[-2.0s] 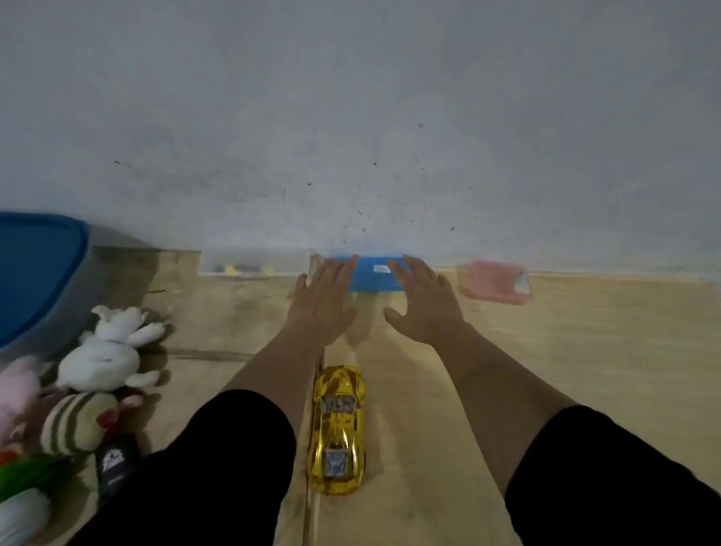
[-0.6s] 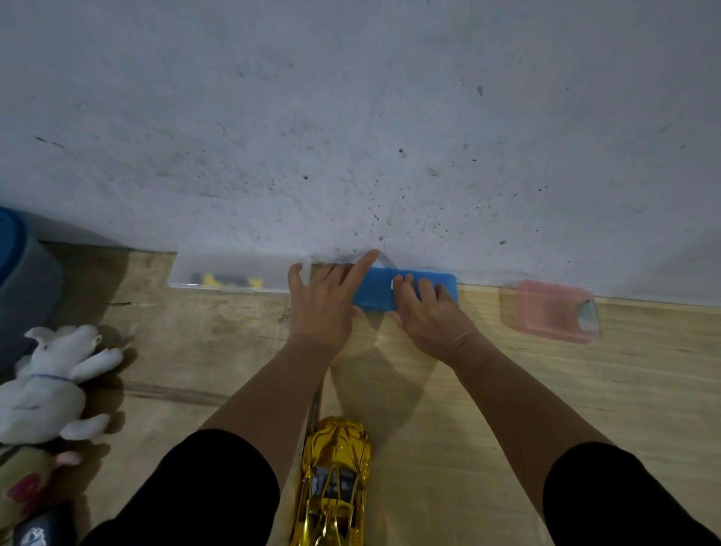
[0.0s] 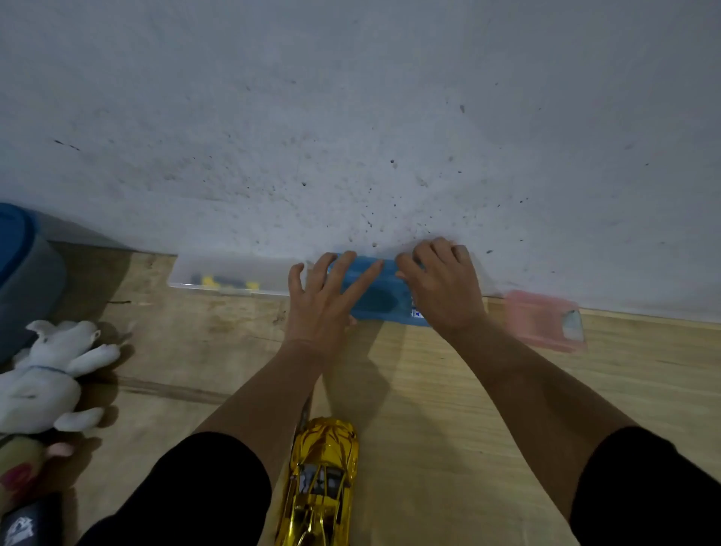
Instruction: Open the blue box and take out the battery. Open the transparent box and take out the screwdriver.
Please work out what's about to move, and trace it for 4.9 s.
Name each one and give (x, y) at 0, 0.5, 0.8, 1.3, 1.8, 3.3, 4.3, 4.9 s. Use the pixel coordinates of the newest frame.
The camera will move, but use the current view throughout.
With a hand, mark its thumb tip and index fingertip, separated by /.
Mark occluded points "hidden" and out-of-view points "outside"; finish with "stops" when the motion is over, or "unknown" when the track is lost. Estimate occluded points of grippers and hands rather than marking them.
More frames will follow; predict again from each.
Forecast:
left hand: (348, 326)/(370, 259) (344, 325)/(364, 254) (345, 326)/(364, 253) (345, 327)/(365, 254) (348, 330)/(365, 273) (354, 323)/(370, 277) (214, 301)/(216, 260) (216, 296)/(217, 249)
right hand: (408, 267)/(410, 259) (395, 314)/(410, 295) (390, 314)/(408, 303) (377, 329)/(392, 279) (386, 316)/(413, 286) (371, 327)/(385, 289) (248, 298)/(255, 264) (237, 284)/(244, 254)

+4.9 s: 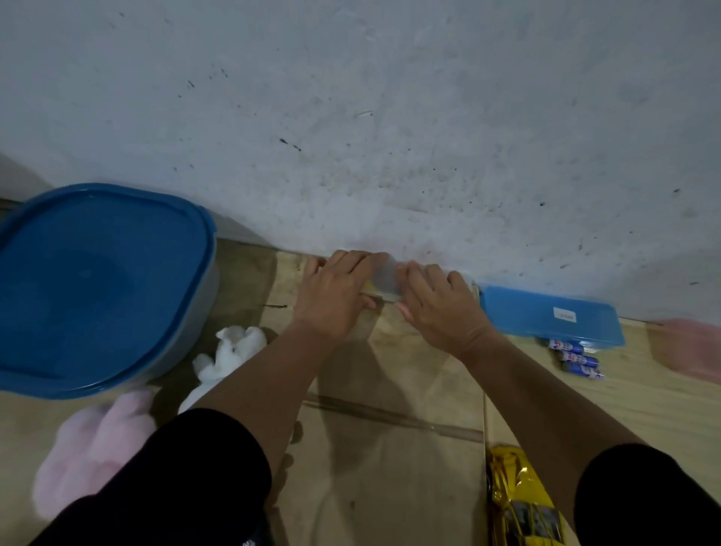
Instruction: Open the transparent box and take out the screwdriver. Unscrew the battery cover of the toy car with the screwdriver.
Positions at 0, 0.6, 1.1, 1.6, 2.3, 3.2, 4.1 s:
transparent plastic box: (389, 278) (384, 307) (387, 299) (392, 304) (393, 297) (407, 319) (407, 319)
yellow and black screwdriver: (400, 310) (400, 310) (400, 310) (393, 328) (412, 325) outside hidden
gold toy car: (525, 518) (525, 518) (525, 518) (525, 518) (525, 518) (525, 518) outside
left hand: (370, 305)/(377, 256) (370, 322)/(371, 276) (368, 335)/(381, 247) (371, 328)/(378, 241) (380, 331)/(366, 247) outside/(578, 497) outside/(601, 493)
right hand: (401, 296)/(407, 264) (406, 309)/(408, 288) (419, 278)/(407, 250) (386, 331)/(385, 307) (396, 329)/(406, 311) outside/(705, 515) outside/(630, 508)

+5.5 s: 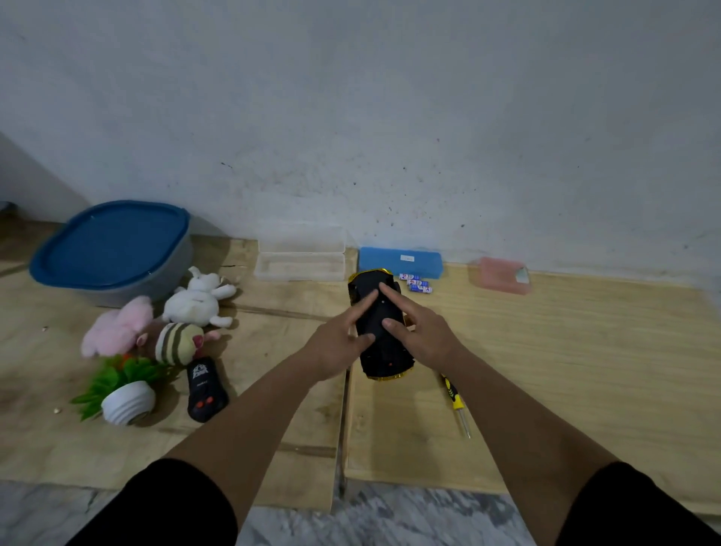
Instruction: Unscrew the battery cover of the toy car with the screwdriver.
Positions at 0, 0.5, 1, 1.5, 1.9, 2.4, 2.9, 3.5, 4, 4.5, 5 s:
yellow and black screwdriver: (455, 400) (455, 400) (455, 400) (452, 377) (457, 298) (448, 304) (439, 305) (436, 297) (428, 292) (424, 294) (433, 291)
gold toy car: (380, 324) (397, 322) (403, 334) (388, 355) (387, 356) (392, 357) (392, 356) (391, 349) (388, 348) (395, 351) (398, 349)
black battery cover: (381, 328) (397, 324) (403, 337) (390, 355) (389, 355) (393, 355) (393, 355) (393, 348) (389, 346) (396, 349) (399, 347)
left hand: (374, 332)/(375, 283) (404, 346)/(392, 297) (403, 357)/(395, 311) (390, 377)/(382, 333) (392, 379)/(379, 333) (397, 379)/(384, 333) (395, 378)/(384, 330) (392, 372)/(383, 322) (393, 371)/(382, 323) (399, 372)/(389, 326) (402, 370)/(391, 323)
right hand: (383, 315)/(380, 280) (402, 317)/(409, 279) (409, 326)/(417, 287) (438, 374)/(447, 331) (450, 284)/(449, 283) (439, 289)/(444, 291) (438, 288)/(448, 257) (435, 281)/(439, 254) (422, 281)/(451, 229) (401, 282)/(408, 259) (422, 278)/(426, 268)

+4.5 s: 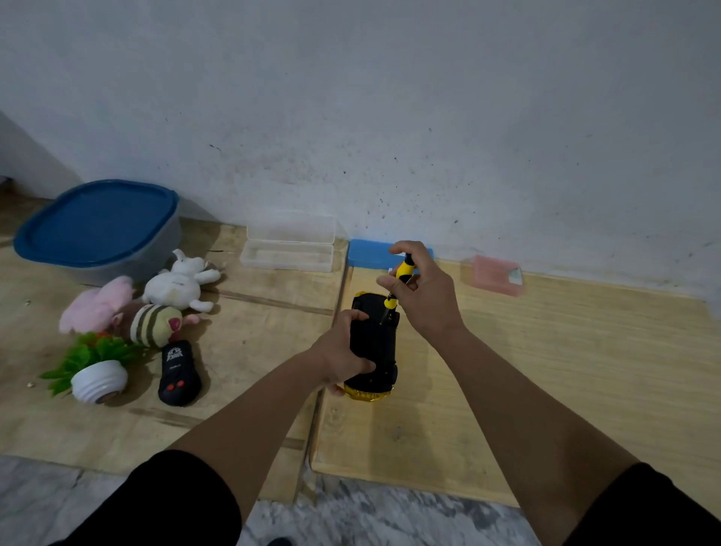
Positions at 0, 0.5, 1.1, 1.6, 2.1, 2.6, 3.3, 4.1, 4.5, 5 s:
yellow and black screwdriver: (398, 287) (409, 285) (413, 285) (416, 287) (416, 278) (421, 275) (419, 276) (410, 272) (412, 263) (410, 265)
gold toy car: (372, 346) (375, 344) (375, 341) (374, 340) (385, 338) (384, 338) (387, 339) (374, 327) (385, 326) (378, 329)
black battery cover: (373, 343) (376, 342) (376, 339) (376, 338) (386, 336) (385, 335) (388, 337) (375, 327) (386, 326) (379, 329)
left hand: (373, 367)/(367, 319) (376, 366)/(370, 317) (376, 364)/(370, 314) (375, 362)/(370, 314) (386, 360)/(381, 313) (383, 360)/(380, 313) (387, 362)/(385, 315) (376, 347)/(368, 294) (384, 349)/(383, 305) (379, 353)/(374, 306)
right hand: (378, 275)/(387, 251) (402, 271)/(405, 261) (408, 265)/(414, 261) (401, 268)/(420, 267) (395, 263)/(405, 257) (404, 265)/(412, 248) (404, 260)/(411, 255) (395, 262)/(413, 250) (397, 253)/(406, 244) (408, 256)/(408, 237)

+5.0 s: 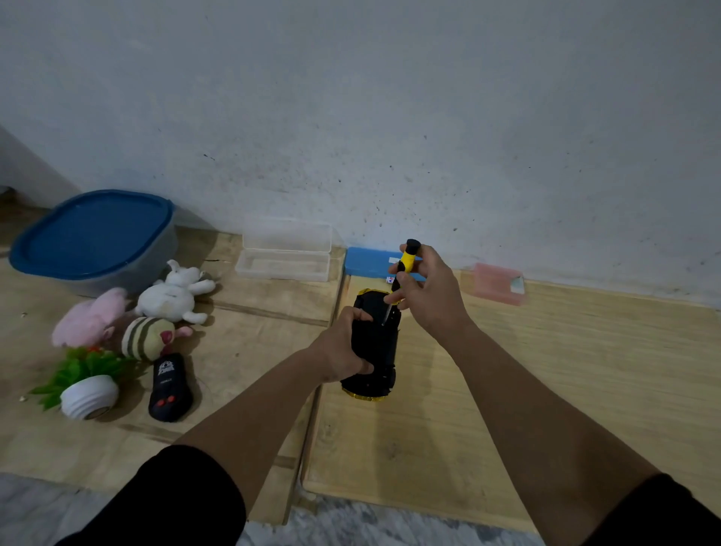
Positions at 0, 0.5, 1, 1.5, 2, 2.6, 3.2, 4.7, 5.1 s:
black battery cover: (373, 343) (370, 339) (371, 333) (362, 335) (373, 332) stops
left hand: (372, 368)/(368, 319) (371, 364)/(364, 315) (372, 358)/(365, 310) (361, 359)/(355, 312) (371, 349)/(362, 303) (369, 340)/(368, 297) (363, 345)/(358, 306) (364, 349)/(365, 308) (366, 349)/(367, 308)
right hand: (400, 269)/(401, 249) (394, 269)/(394, 254) (390, 257)/(398, 242) (387, 265)/(388, 258) (391, 265)/(406, 255) (386, 260)/(401, 252) (389, 258)/(400, 256) (395, 255)/(398, 236) (393, 254)/(397, 226)

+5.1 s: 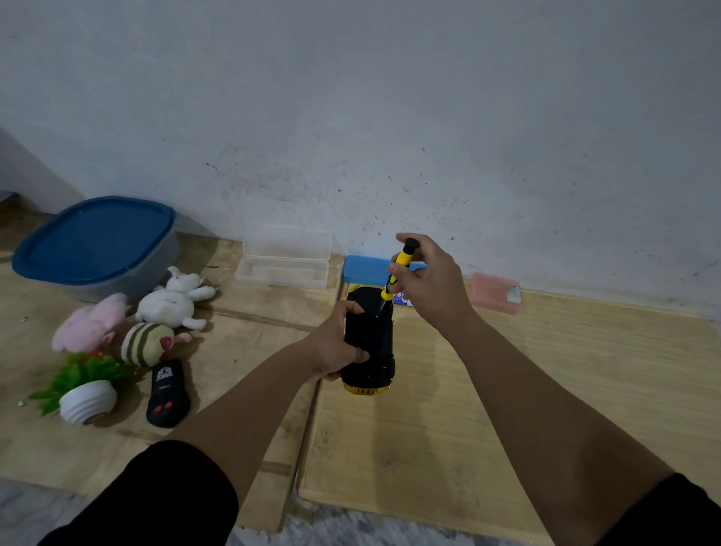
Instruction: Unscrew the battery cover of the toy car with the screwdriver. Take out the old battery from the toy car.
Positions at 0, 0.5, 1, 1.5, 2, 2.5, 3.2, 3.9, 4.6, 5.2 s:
yellow and black screwdriver: (394, 278) (443, 370) (437, 406) (444, 428) stops
gold toy car: (368, 339) (368, 342) (378, 359) (380, 352) (366, 357) (345, 368) (349, 334) (403, 306) (376, 299) (369, 282)
black battery cover: (370, 338) (368, 341) (378, 356) (380, 348) (373, 337) (402, 397) (402, 406) stops
blue AA battery: hidden hidden hidden hidden hidden (347, 357) (346, 324) (393, 302) (366, 292) hidden
left hand: (364, 356)/(365, 316) (364, 358)/(359, 296) (376, 374)/(373, 314) (381, 368)/(375, 309) (365, 372)/(357, 314) (342, 385)/(339, 329) (355, 341)/(337, 278) (399, 330)/(384, 276) (371, 320)/(355, 266) (361, 308)/(350, 251)
right hand: (390, 263)/(395, 236) (435, 341)/(461, 304) (429, 385)/(444, 354) (380, 339)/(378, 322) (379, 323)/(375, 303) (419, 378)/(422, 379) (370, 332)/(356, 312) (416, 286)/(395, 285) (368, 276)/(371, 278) (390, 256)/(375, 265)

